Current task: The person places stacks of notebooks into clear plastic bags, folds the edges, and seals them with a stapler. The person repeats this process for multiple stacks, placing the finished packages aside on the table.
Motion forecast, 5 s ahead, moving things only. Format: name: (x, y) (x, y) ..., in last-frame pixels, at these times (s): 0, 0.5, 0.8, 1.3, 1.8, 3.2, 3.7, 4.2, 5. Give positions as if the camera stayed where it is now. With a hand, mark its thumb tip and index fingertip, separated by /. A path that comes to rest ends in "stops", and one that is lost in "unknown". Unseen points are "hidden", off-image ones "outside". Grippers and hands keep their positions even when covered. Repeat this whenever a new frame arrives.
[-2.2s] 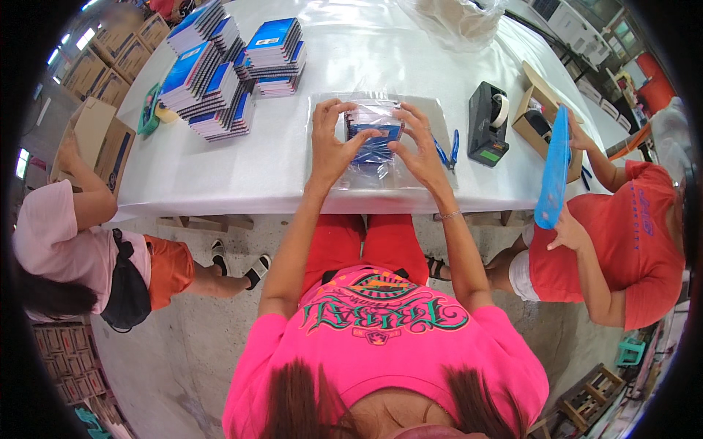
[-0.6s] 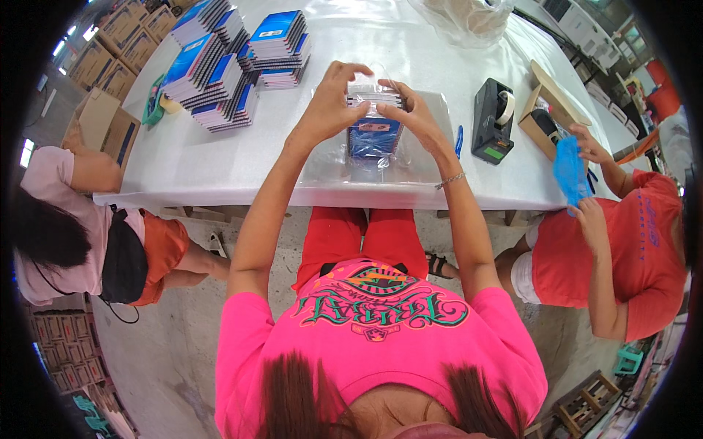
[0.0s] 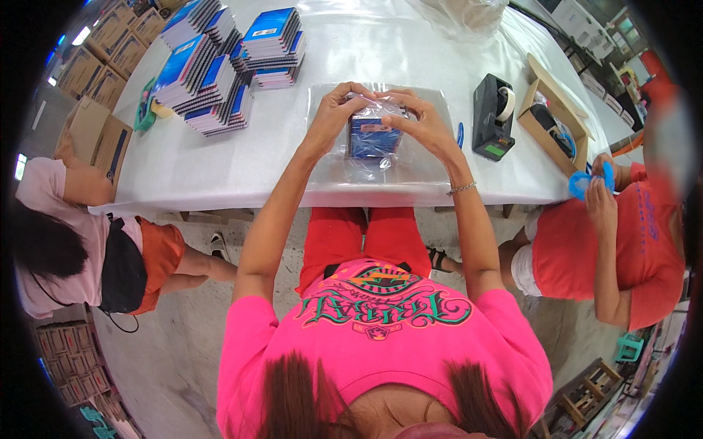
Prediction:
plastic-wrapped stack of blue notebooks: (373, 128) (375, 130) (380, 127) (382, 124) (385, 124) (382, 131) (373, 115) (356, 120) (361, 131)
left hand: (368, 101)/(372, 100) (372, 127)/(377, 117) (376, 126)/(380, 119) (378, 127)/(382, 119) (377, 132)/(380, 127) (402, 146)/(414, 86) (356, 138)/(331, 97) (369, 141)/(340, 94) (354, 76)/(357, 48)
right hand: (385, 118)/(379, 101) (399, 125)/(402, 105) (520, 130)/(513, 134) (517, 137)/(515, 142) (502, 163)/(498, 170) (343, 185)/(340, 190) (393, 137)/(399, 85) (367, 146)/(378, 100) (384, 62)/(386, 51)

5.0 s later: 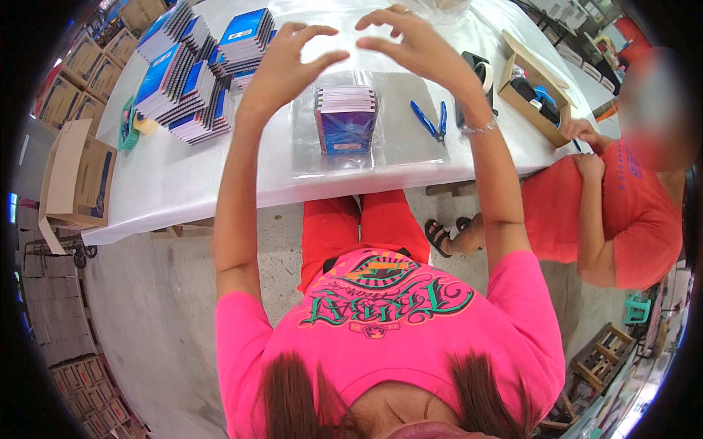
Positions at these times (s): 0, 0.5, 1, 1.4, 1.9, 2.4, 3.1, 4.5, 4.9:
left hand: (334, 66)/(334, 39) (317, 115)/(293, 63) (353, 123)/(318, 91) (347, 122)/(329, 93) (348, 113)/(346, 101) (348, 99)/(342, 85) (343, 95)/(343, 89) (354, 114)/(357, 106) (356, 113)/(353, 111)
right hand: (362, 49)/(363, 38) (385, 108)/(385, 59) (363, 129)/(377, 84) (366, 136)/(374, 95) (360, 107)/(361, 100) (362, 86)/(358, 76) (362, 108)/(353, 89) (499, 106)/(497, 110) (493, 139)/(491, 143)

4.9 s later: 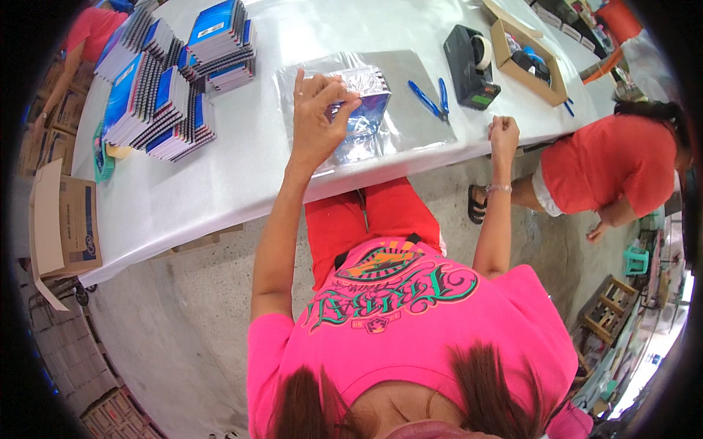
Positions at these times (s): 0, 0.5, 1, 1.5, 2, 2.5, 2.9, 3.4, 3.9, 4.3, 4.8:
plastic-wrapped stack of blue notebooks: (361, 103) (354, 107) (351, 107) (359, 105) (361, 119) (170, 227) (107, 224) (107, 224) (107, 224) (107, 224) hidden
stack of blue spiral notebooks: (131, 93) (131, 93) (131, 93) (131, 93) (131, 93) (131, 93) (131, 93) (133, 96) (139, 95) (306, 62) (368, 103)
left hand: (356, 103)/(352, 101) (352, 103)/(350, 99) (351, 110)/(354, 91) (355, 115)/(360, 83) (362, 122)/(356, 80) (186, 234)/(154, 205) (114, 162)/(97, 168) (113, 115)/(120, 120) (129, 103)/(114, 123) (295, 100)/(252, 73) (361, 127)/(333, 86)
right hand: (490, 112)/(489, 116) (365, 90)/(369, 102) (362, 94)/(368, 108) (359, 110)/(385, 121) (427, 107)/(440, 94) (439, 103)/(444, 91) (362, 74)/(359, 65) (240, 129)/(236, 127) (194, 88)/(188, 86) (330, 77)/(321, 47) (382, 127)/(378, 82)

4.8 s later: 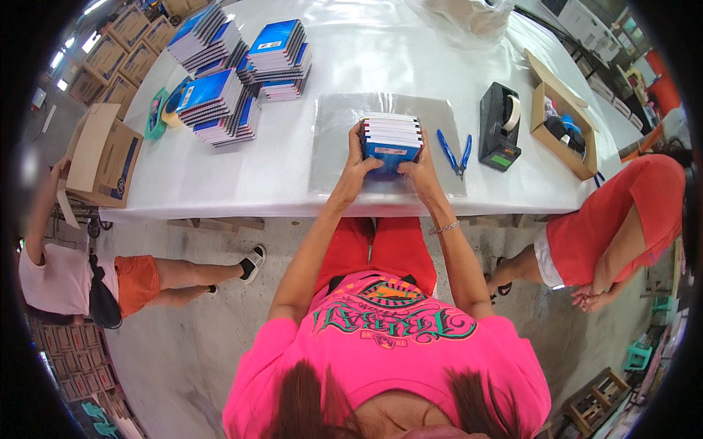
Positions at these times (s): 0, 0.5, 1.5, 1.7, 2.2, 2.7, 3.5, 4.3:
blue-handled cutting pliers: (456, 155) (456, 155) (456, 155) (456, 155) (456, 155) (456, 155) (476, 144) (452, 159)
left hand: (379, 164)/(365, 121) (378, 162)/(359, 125) (377, 127)/(369, 133) (378, 126)/(368, 132) (377, 121)/(359, 110) (455, 184)/(451, 177) (434, 156)/(430, 158) (432, 178)/(433, 183)
right hand: (400, 168)/(407, 126) (393, 167)/(404, 122) (393, 133)/(393, 135) (393, 132)/(392, 134) (405, 126)/(406, 130) (451, 162)/(460, 155) (465, 151)/(473, 153) (446, 149)/(457, 132)

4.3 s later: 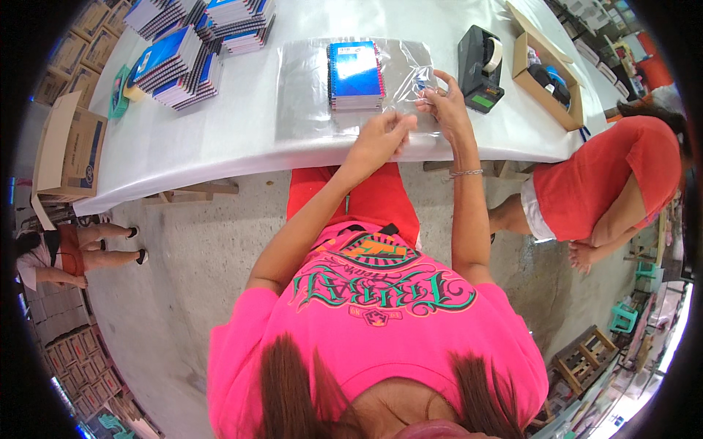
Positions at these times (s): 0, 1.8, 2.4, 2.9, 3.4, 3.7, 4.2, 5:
clear plastic wrapping sheet: (358, 90) (355, 86) (353, 81) (352, 79) stops
left hand: (409, 116)/(410, 123) (309, 88)/(277, 70) (316, 57)/(319, 65) (341, 48)/(330, 51) (341, 63)/(343, 58) (351, 86)/(350, 52) (363, 98)/(359, 57) (349, 80)/(346, 50)
right hand: (422, 88)/(434, 73) (414, 72)/(431, 50) (402, 52)/(403, 57) (361, 55)/(367, 60) (360, 58)/(365, 62) (365, 55)/(364, 59) (355, 61)/(365, 62) (353, 88)/(352, 54)

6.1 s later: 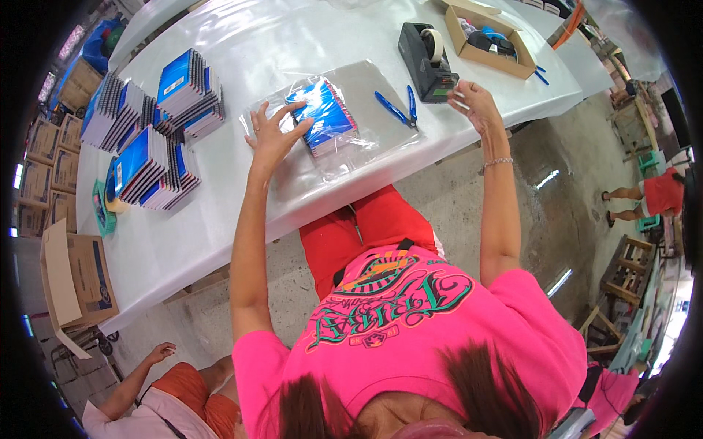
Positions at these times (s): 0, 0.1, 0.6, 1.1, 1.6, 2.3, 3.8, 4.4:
left hand: (314, 125)/(301, 106) (315, 125)/(301, 106) (319, 126)/(302, 107) (312, 134)/(305, 117) (300, 108)/(283, 104) (302, 120)/(301, 111) (308, 111)/(302, 106) (301, 102)/(301, 89)
right hand: (458, 79)/(454, 83) (458, 91)/(455, 97) (323, 101)/(331, 102) (311, 116)/(334, 102) (323, 98)/(331, 78) (338, 106)/(325, 81) (326, 100)/(322, 94) (323, 90)/(310, 86)

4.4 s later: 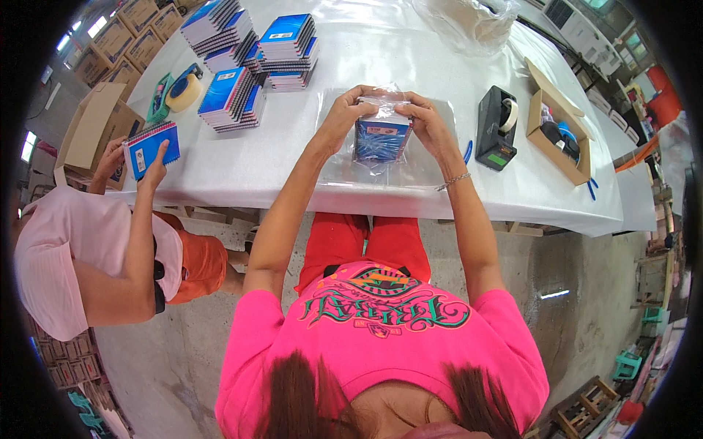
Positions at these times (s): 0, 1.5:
right hand: (398, 106)/(389, 98) (397, 120)/(391, 106)

